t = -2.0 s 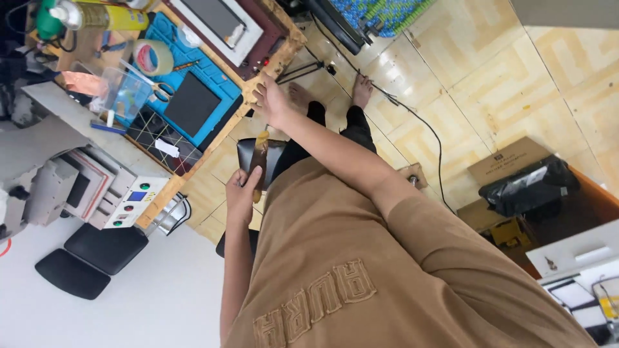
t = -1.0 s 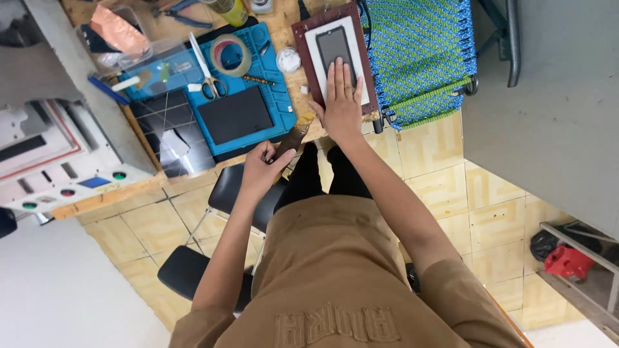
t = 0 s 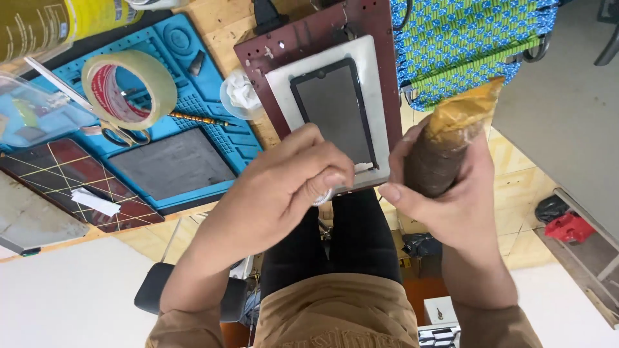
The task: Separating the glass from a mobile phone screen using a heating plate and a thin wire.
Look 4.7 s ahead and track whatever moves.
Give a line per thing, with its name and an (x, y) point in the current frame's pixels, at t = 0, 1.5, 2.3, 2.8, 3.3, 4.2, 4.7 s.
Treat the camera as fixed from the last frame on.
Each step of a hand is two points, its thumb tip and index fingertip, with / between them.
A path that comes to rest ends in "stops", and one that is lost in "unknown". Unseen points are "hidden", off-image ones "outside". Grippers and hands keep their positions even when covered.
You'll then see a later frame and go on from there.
brown tape-wrapped handle with yellow tip: (447, 143) (466, 35) (463, 44) (459, 40) (458, 38) (453, 35) (449, 36)
small white and blue wire spool: (322, 196) outside stops
left hand: (338, 174)/(348, 180) outside outside outside outside outside outside
right hand: (379, 187)/(415, 150) (395, 52)/(434, 31) (396, 59)/(446, 20) (394, 57)/(448, 21) (396, 56)/(451, 19) (394, 52)/(454, 16) (391, 51)/(449, 18)

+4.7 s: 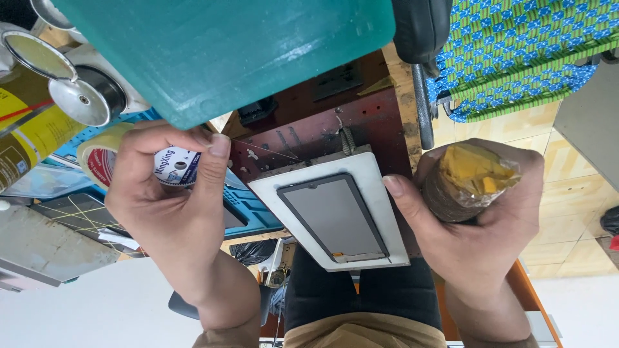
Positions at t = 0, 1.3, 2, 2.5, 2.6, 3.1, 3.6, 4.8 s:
left hand: (220, 129)/(202, 146) (216, 130)/(198, 148) (212, 129)/(197, 149) (216, 130)/(198, 148) (213, 130)/(199, 149) (209, 136)/(192, 151) stops

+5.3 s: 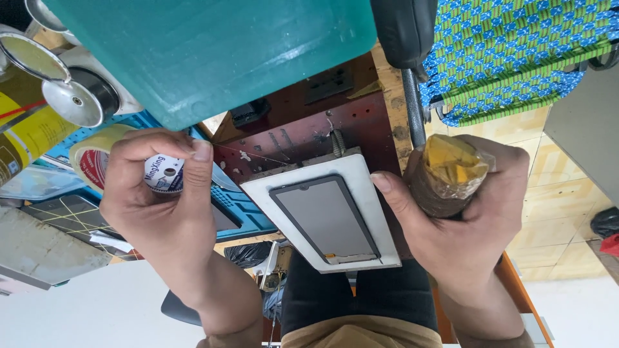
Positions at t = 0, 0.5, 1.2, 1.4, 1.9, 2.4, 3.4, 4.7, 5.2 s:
small white and blue wire spool: (164, 173) (169, 172) (167, 173) (168, 175) (165, 178) (169, 182) (164, 185) (167, 193) (159, 198)
left hand: (199, 135)/(186, 152) (206, 136)/(193, 152) (202, 138)/(190, 153) (205, 139)/(193, 156) (204, 144)/(193, 160) (210, 149)/(196, 164) (204, 153)/(190, 167) (210, 166)/(196, 174) (202, 166)/(189, 179)
right hand: (377, 176)/(451, 152) (382, 178)/(457, 157) (380, 183)/(452, 158) (382, 184)/(457, 163) (385, 185)/(455, 166) (391, 186)/(456, 167) (387, 183)/(450, 169) (390, 189)/(450, 172) (388, 190)/(442, 171)

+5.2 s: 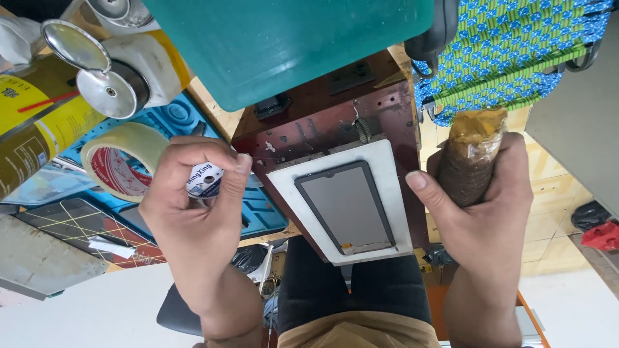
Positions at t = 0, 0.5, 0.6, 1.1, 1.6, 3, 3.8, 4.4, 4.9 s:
brown tape-wrapped handle with yellow tip: (470, 157) (465, 156) (472, 158) (461, 159) (465, 164) (487, 201) (474, 184) (478, 192) (488, 205)
small white and blue wire spool: (204, 181) (199, 184) (208, 187) (200, 190) (207, 190) (231, 183) (185, 180) (204, 179) (241, 182)
left hand: (243, 151)/(233, 162) (237, 155)/(228, 164) (247, 161)/(237, 168) (237, 159)/(225, 172) (244, 161)/(234, 173) (227, 175)/(214, 161) (168, 172)/(170, 160) (195, 168)/(190, 159) (240, 171)/(237, 164)
right hand: (413, 173)/(465, 153) (408, 173)/(462, 152) (414, 177)/(468, 157) (407, 176)/(459, 156) (409, 178)/(465, 160) (446, 210)/(481, 193) (429, 194)/(468, 182) (441, 206)/(472, 190) (453, 218)/(483, 200)

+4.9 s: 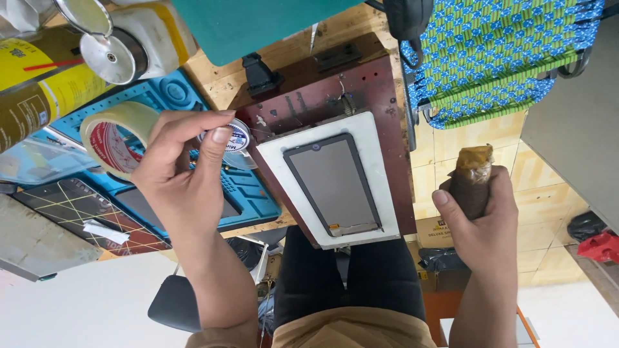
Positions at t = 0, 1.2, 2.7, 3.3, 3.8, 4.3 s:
brown tape-wrapped handle with yellow tip: (471, 182) (429, 143) (474, 181) (481, 210) (481, 223) (497, 232)
small white and blue wire spool: (226, 135) (135, 144) (186, 141) (208, 147) (200, 148) (196, 153)
left hand: (226, 124)/(224, 117) (114, 131)/(115, 127) (187, 133)/(160, 113) (208, 140)/(181, 115) (201, 141)/(176, 117) (198, 145)/(175, 121)
right hand: (438, 194)/(467, 178) (391, 158)/(429, 135) (447, 196)/(473, 181) (461, 222)/(481, 213) (465, 234)/(480, 225) (481, 242)/(497, 237)

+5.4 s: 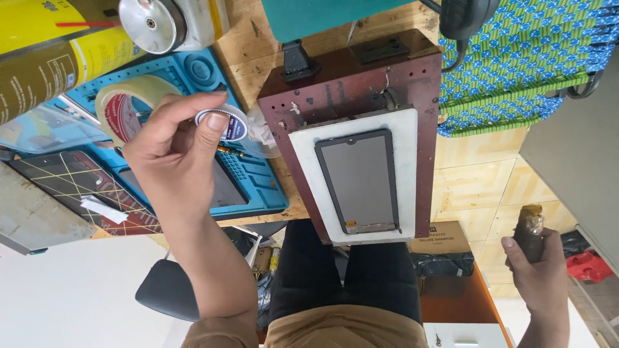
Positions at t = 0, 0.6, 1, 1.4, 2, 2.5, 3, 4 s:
brown tape-wrapped handle with yellow tip: (528, 235) (535, 227) (530, 226) (522, 223) (518, 227) (508, 219) (500, 213) (489, 190)
small white and blue wire spool: (221, 123) (199, 122) (176, 122) (153, 122) (130, 116) (108, 120) (92, 120) (74, 145)
left hand: (222, 113)/(217, 98) (194, 107)/(190, 96) (164, 108)/(163, 99) (135, 109)/(136, 100) (109, 104)/(108, 93) (82, 110)/(86, 98) (61, 111)/(63, 101) (45, 135)/(49, 128)
right hand: (506, 239)/(527, 240) (511, 228)/(531, 229) (510, 226)/(524, 227) (505, 222)/(518, 223) (501, 225)/(507, 223) (493, 214)/(495, 213) (487, 209)/(490, 205) (478, 192)/(481, 186)

